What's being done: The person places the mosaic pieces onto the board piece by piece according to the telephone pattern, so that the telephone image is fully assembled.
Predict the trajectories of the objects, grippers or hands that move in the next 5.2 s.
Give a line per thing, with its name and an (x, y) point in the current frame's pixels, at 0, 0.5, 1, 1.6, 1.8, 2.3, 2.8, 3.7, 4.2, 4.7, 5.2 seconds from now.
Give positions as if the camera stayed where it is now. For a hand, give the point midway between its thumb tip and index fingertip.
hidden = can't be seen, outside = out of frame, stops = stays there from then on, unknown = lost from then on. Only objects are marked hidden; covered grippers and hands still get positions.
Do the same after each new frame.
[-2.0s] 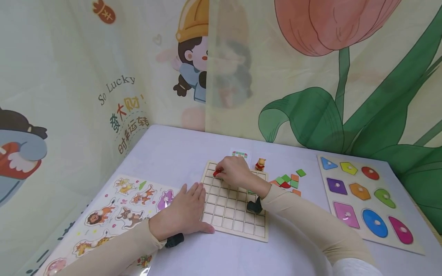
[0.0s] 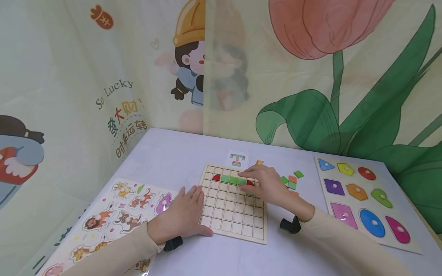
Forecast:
green square tile: (291, 186) (291, 186) (292, 186) (292, 185) (292, 185) (281, 182) (249, 183) (216, 184) stops
right hand: (239, 183) (286, 185) (295, 188) (291, 187) (291, 187) (277, 184) (245, 185) (213, 186) (212, 186) (211, 186) (223, 183)

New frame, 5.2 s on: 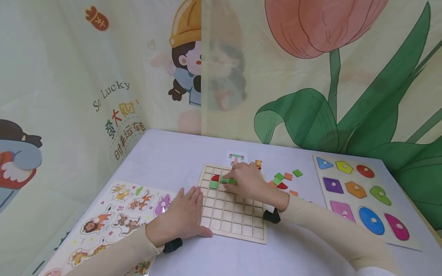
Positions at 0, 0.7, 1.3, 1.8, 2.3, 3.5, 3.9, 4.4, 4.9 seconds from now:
orange square tile: (288, 176) (288, 176) (289, 176) (289, 176) (289, 176) (236, 187) (232, 186) stops
right hand: (222, 184) (275, 178) (288, 177) (287, 177) (287, 178) (230, 190) (226, 190) (227, 190) (232, 187)

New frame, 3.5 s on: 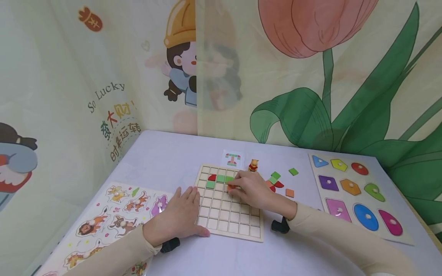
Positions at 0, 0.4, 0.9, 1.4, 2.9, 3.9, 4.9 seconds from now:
orange square tile: (290, 193) (290, 193) (290, 193) (290, 193) (290, 192) (286, 188) (234, 196)
right hand: (227, 190) (223, 189) (223, 190) (229, 187) (288, 194) (284, 189) (230, 199)

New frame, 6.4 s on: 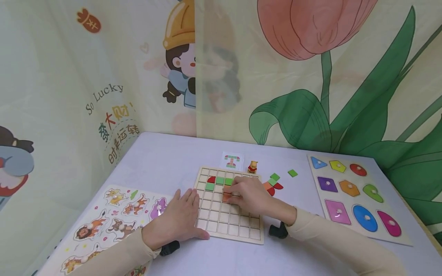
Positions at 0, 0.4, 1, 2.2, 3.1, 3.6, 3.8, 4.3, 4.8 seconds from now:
orange square tile: (267, 186) (267, 186) (266, 186) (265, 184) (267, 181) (244, 191) (231, 199) (227, 205) (227, 206)
right hand: (224, 198) (243, 189) (265, 187) (264, 185) (266, 183) (242, 194) (229, 201) (221, 209) (221, 210)

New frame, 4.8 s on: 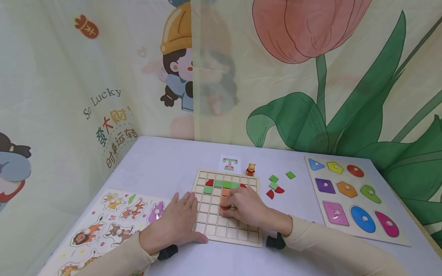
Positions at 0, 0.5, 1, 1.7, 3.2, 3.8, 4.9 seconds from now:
red quarter-circle tile: (270, 194) (270, 194) (270, 194) (270, 194) (268, 193) (258, 195) (235, 210)
right hand: (219, 213) (221, 212) (244, 195) (280, 190) (264, 196) (254, 198) (228, 214)

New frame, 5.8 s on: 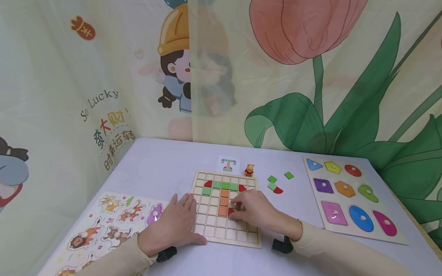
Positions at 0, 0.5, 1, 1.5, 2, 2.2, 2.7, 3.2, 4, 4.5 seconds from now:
red quarter-circle tile: (278, 191) (278, 191) (278, 191) (277, 191) (276, 192) (274, 195) (274, 197) (273, 197) (271, 198) (259, 194)
right hand: (228, 212) (250, 198) (278, 188) (279, 193) (278, 197) (276, 200) (274, 198) (270, 199) (270, 199) (257, 198)

